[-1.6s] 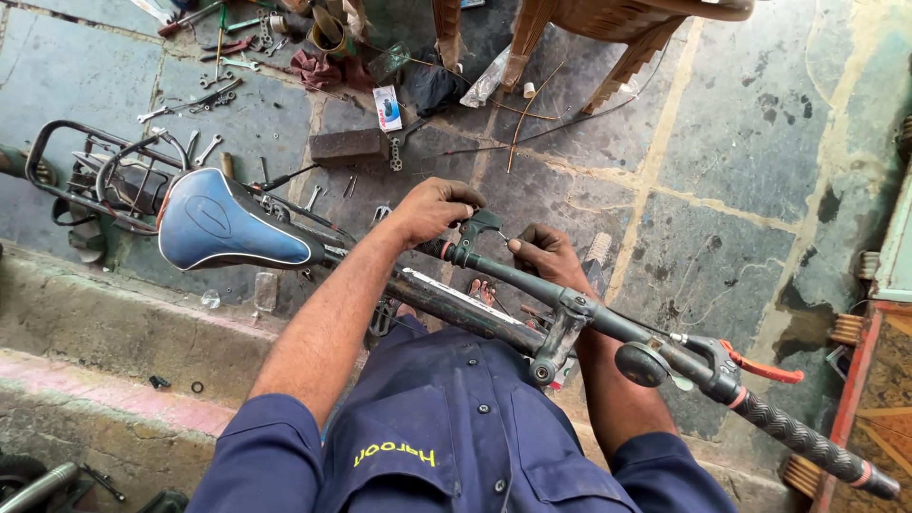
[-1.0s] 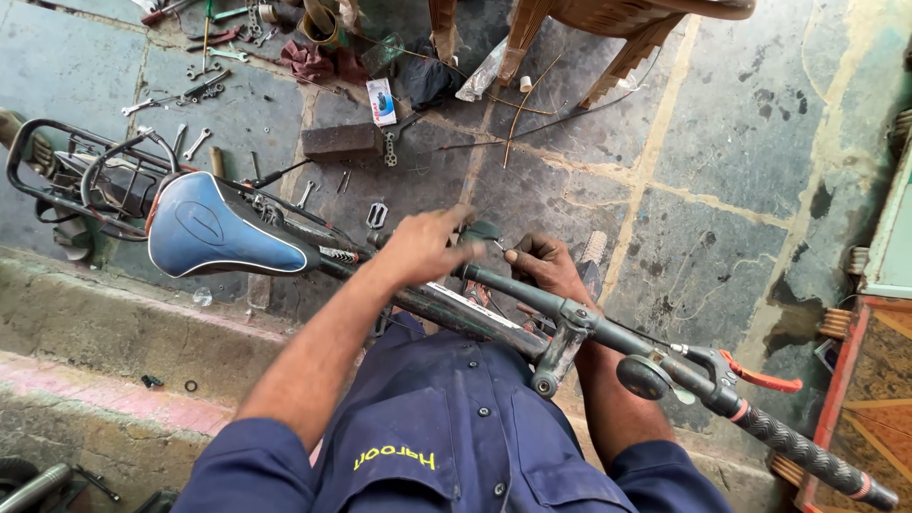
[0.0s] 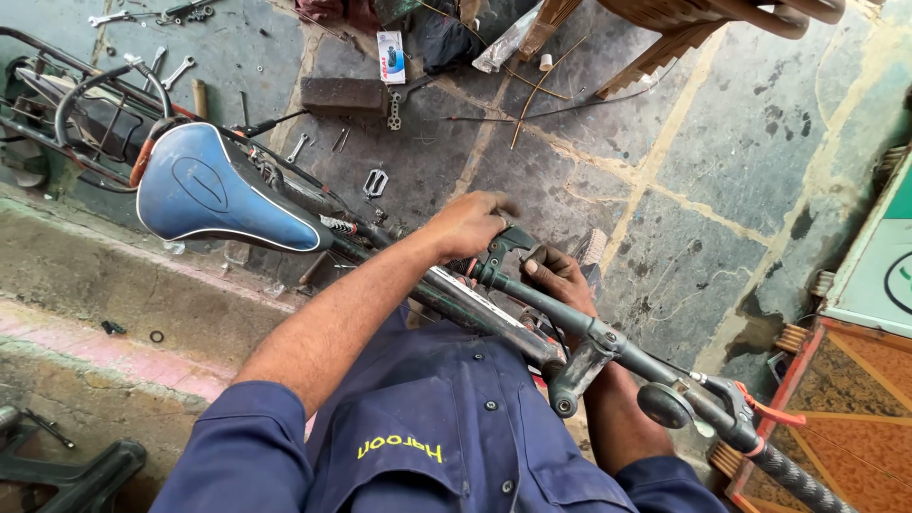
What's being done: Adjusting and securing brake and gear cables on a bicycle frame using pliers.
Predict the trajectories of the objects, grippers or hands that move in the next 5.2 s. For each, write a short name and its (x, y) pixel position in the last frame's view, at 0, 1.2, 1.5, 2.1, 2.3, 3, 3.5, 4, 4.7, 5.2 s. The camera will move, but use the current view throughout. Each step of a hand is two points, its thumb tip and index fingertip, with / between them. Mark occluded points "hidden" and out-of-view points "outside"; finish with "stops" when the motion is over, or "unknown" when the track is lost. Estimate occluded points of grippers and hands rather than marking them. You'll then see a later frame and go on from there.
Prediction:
black brake cable with steel inner wire: (530, 261) (531, 255) (533, 253) (539, 266) (546, 281) (562, 291) (560, 277) (562, 272) (513, 223) (521, 219)
right hand: (531, 262)/(531, 273) (534, 257)/(532, 257) (536, 252)/(533, 258) (557, 247)/(531, 241) (600, 304)/(558, 285) (522, 231)/(535, 222) (522, 220)/(518, 207) (514, 212)/(515, 204) (515, 220)/(507, 218) (516, 225)/(510, 215)

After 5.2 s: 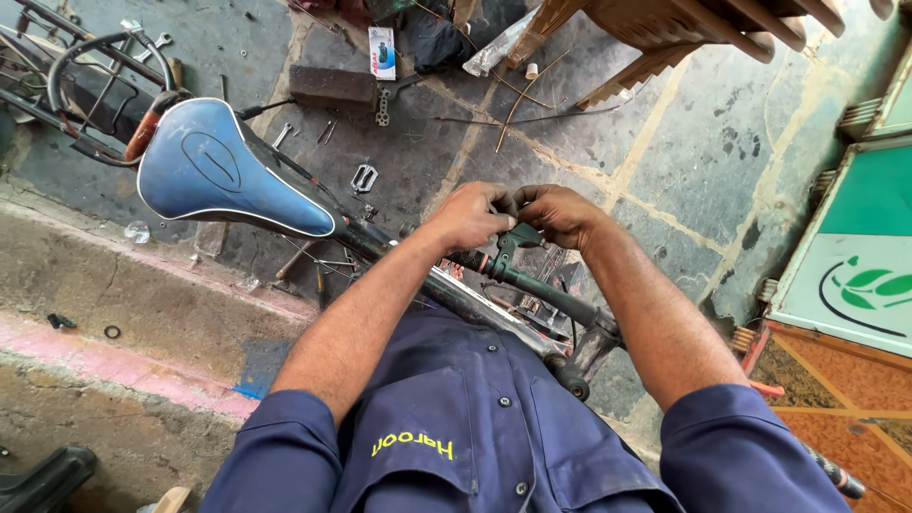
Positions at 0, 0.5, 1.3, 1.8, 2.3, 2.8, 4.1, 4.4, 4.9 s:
black brake cable with steel inner wire: (519, 211) (520, 208) (517, 213) (525, 205) (544, 244) (555, 252) (573, 281) (567, 275) (559, 271)
left hand: (509, 223)/(506, 216) (511, 224)/(508, 219) (509, 219)/(509, 215) (508, 220)/(507, 213) (507, 221)/(508, 216) (509, 222)/(515, 216) (529, 239)/(540, 236) stops
right hand: (514, 217)/(509, 206) (516, 223)/(501, 207) (521, 215)/(510, 211) (522, 217)/(513, 204) (536, 248)/(545, 236) (555, 257)/(554, 253) (564, 262)/(564, 256) (559, 265)/(558, 260) (556, 271)/(555, 265)

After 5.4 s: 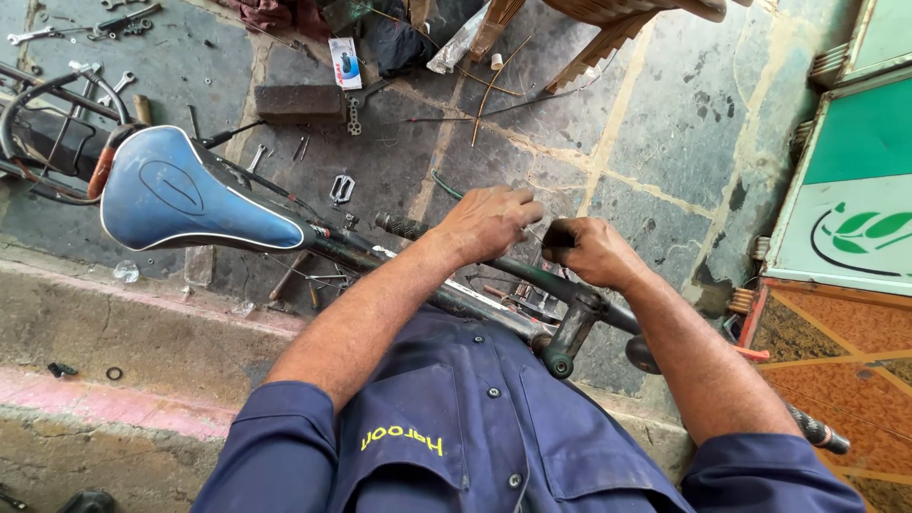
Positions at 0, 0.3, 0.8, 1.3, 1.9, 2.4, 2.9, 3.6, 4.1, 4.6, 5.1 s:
black brake cable with steel inner wire: (553, 256) (560, 249) (560, 255) (560, 253) (559, 253) (555, 252) (556, 242) (492, 319) (412, 316) stops
black bicycle with blue saddle: (435, 295) (436, 294) (441, 292) (440, 292) (440, 291) (435, 295) (433, 293) (404, 281) stops
left hand: (520, 231)/(529, 222) (523, 227)/(527, 222) (523, 227)/(529, 220) (519, 225)/(527, 212) (519, 230)/(527, 222) (525, 233)/(532, 225) (526, 233)/(538, 206) (348, 337)/(346, 320) (297, 354)/(299, 337) (226, 372)/(209, 344) (182, 416)/(208, 410)
right hand: (547, 253)/(548, 248) (565, 269)/(561, 251) (563, 258)/(554, 256) (532, 224)/(548, 216) (539, 239)/(538, 229) (537, 236)/(547, 218) (589, 306)/(610, 287) (544, 315)/(564, 302) (465, 374)/(481, 365) (369, 395)/(375, 389) (328, 460)/(332, 440)

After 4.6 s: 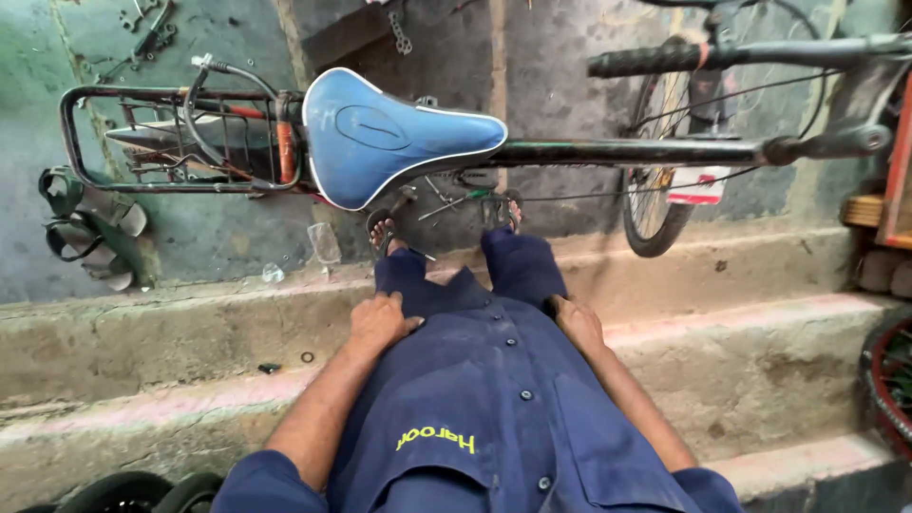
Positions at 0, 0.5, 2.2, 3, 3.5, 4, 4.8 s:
black brake cable with steel inner wire: (598, 195) (598, 195) (550, 205) (570, 254) (607, 265) (739, 218) (730, 190)
left hand: (422, 320)/(396, 301) (404, 366)/(420, 357) (437, 299)/(442, 288) (472, 254)/(476, 246) (535, 251)/(534, 245) (569, 220)/(573, 207) (603, 188)/(609, 177)
right hand: (550, 306)/(551, 301) (536, 373)/(530, 357) (538, 222)/(532, 214) (597, 264)/(593, 250) (553, 250)/(553, 245) (716, 235)/(720, 233) (676, 200)/(677, 196)

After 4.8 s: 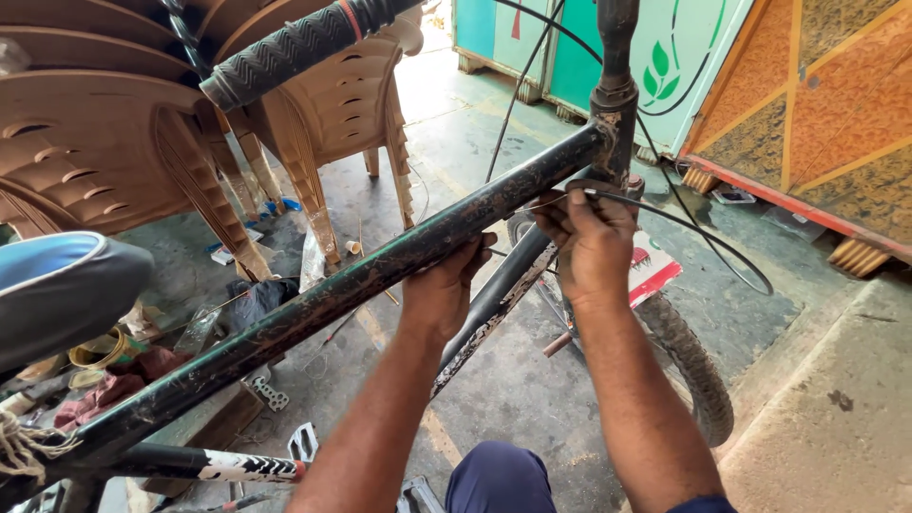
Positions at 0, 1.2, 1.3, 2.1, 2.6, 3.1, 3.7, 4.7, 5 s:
black brake cable with steel inner wire: (663, 214) (589, 205) (631, 215) (626, 181) (473, 239) (456, 250) (381, 287) hidden hidden
left hand: (475, 239)/(474, 226) (409, 263)/(417, 257) (408, 267)/(417, 258) (405, 264)/(412, 259) (381, 300)/(387, 294) (390, 285)/(396, 282) (356, 304)/(359, 296) (277, 388)/(270, 371) outside
right hand: (576, 190)/(571, 185) (548, 202)/(534, 201) (586, 195)/(578, 194) (589, 169)/(574, 175) (443, 276)/(430, 264) (427, 274)/(421, 272) (400, 278)/(396, 269) unknown

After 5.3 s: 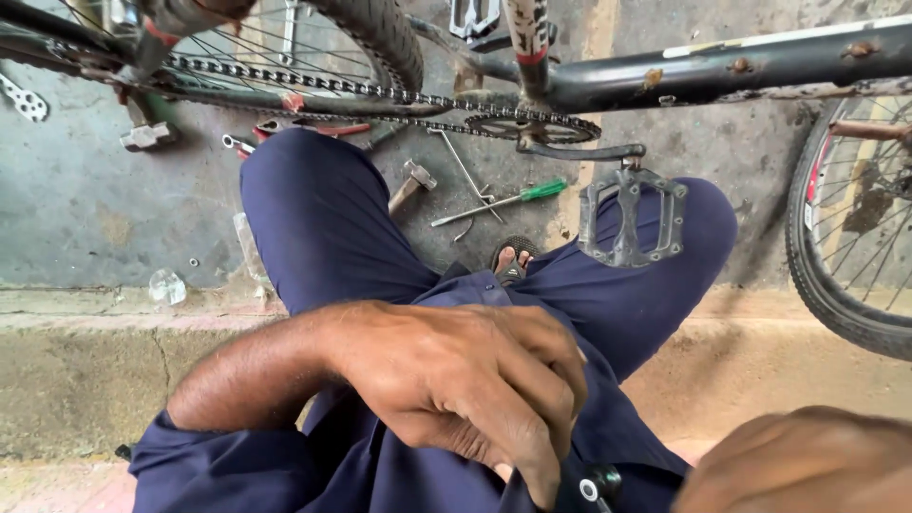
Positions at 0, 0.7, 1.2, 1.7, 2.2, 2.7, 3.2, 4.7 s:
left hand: (507, 493)/(524, 493) (502, 478)/(514, 468) outside outside outside outside outside outside
right hand: (720, 501)/(696, 500) (609, 454)/(606, 454) outside outside outside outside outside outside

